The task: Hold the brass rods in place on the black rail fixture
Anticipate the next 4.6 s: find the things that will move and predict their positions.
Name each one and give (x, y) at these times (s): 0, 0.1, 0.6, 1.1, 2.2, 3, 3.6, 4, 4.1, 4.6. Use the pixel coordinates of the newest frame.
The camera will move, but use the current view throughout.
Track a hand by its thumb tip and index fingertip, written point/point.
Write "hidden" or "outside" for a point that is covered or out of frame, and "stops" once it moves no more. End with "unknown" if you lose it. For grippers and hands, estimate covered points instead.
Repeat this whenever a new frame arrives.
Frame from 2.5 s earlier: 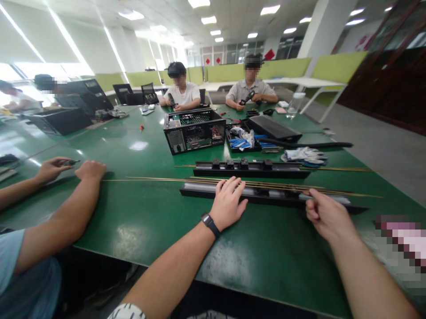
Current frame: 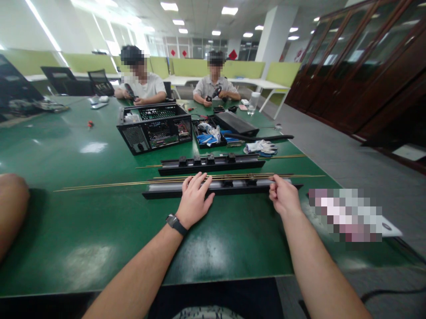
long thin brass rod: (200, 183) (204, 182) (206, 182) (209, 182) (225, 181) (229, 181) (234, 181) (232, 182) (235, 181) (236, 181)

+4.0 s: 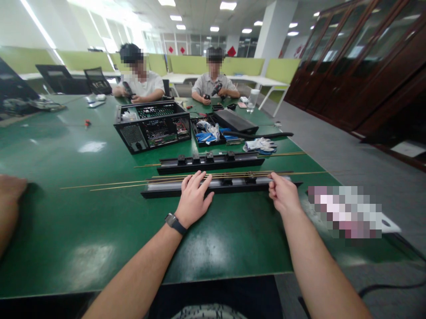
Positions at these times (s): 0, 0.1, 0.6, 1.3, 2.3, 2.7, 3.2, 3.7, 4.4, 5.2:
long thin brass rod: (232, 180) (234, 179) (236, 179) (239, 179) (247, 178) (250, 178) (253, 178) (256, 178) (258, 177) (261, 177)

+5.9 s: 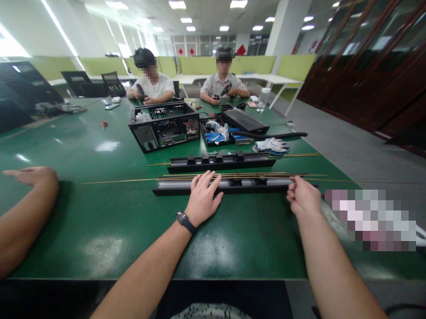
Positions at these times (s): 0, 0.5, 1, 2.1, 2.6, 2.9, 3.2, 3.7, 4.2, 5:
long thin brass rod: (274, 179) (273, 180) (274, 180) (281, 180) (281, 180) (284, 181) (284, 181) (286, 181) (286, 181) (289, 181)
right hand: (293, 175)/(291, 178) (289, 174)/(289, 179) (288, 175)/(287, 179) (294, 175)/(295, 179) (288, 174)/(288, 179) (294, 174)/(294, 178) (294, 175)/(293, 179) (295, 175)/(294, 179) (296, 176)/(295, 179) (300, 175)/(300, 179)

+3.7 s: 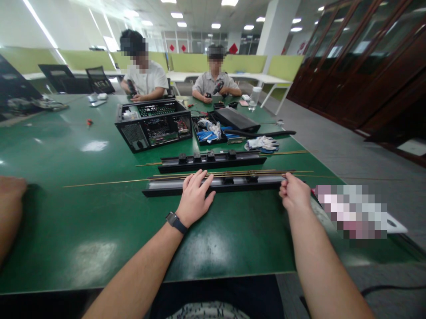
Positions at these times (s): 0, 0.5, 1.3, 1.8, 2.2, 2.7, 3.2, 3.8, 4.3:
long thin brass rod: (276, 178) (276, 178) (279, 178) (279, 178) (265, 176) (265, 176) (263, 176) (260, 176) (258, 176)
right hand: (284, 172)/(284, 176) (285, 173)/(284, 176) (289, 172)/(289, 175) (287, 173)/(288, 176) (268, 171)/(269, 177) stops

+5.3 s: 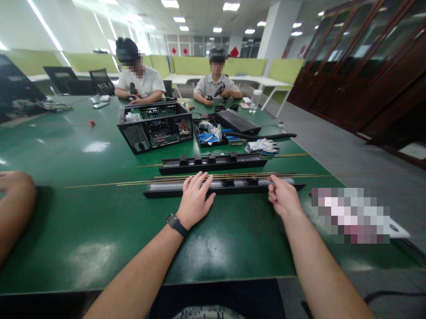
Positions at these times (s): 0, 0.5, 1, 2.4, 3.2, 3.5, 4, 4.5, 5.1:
long thin brass rod: (252, 179) (246, 179) (241, 180) (221, 182) (217, 181) (214, 181) (213, 181) (212, 181) (208, 181)

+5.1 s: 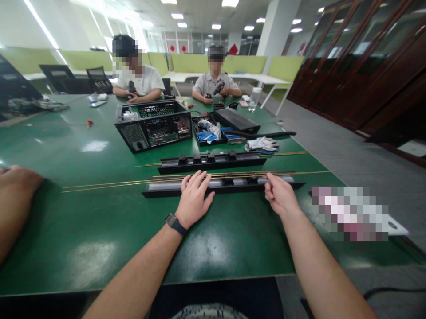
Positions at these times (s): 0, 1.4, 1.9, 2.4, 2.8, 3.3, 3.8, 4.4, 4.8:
long thin brass rod: (207, 180) (194, 181) (191, 181) (189, 181) (188, 181) (185, 181) stops

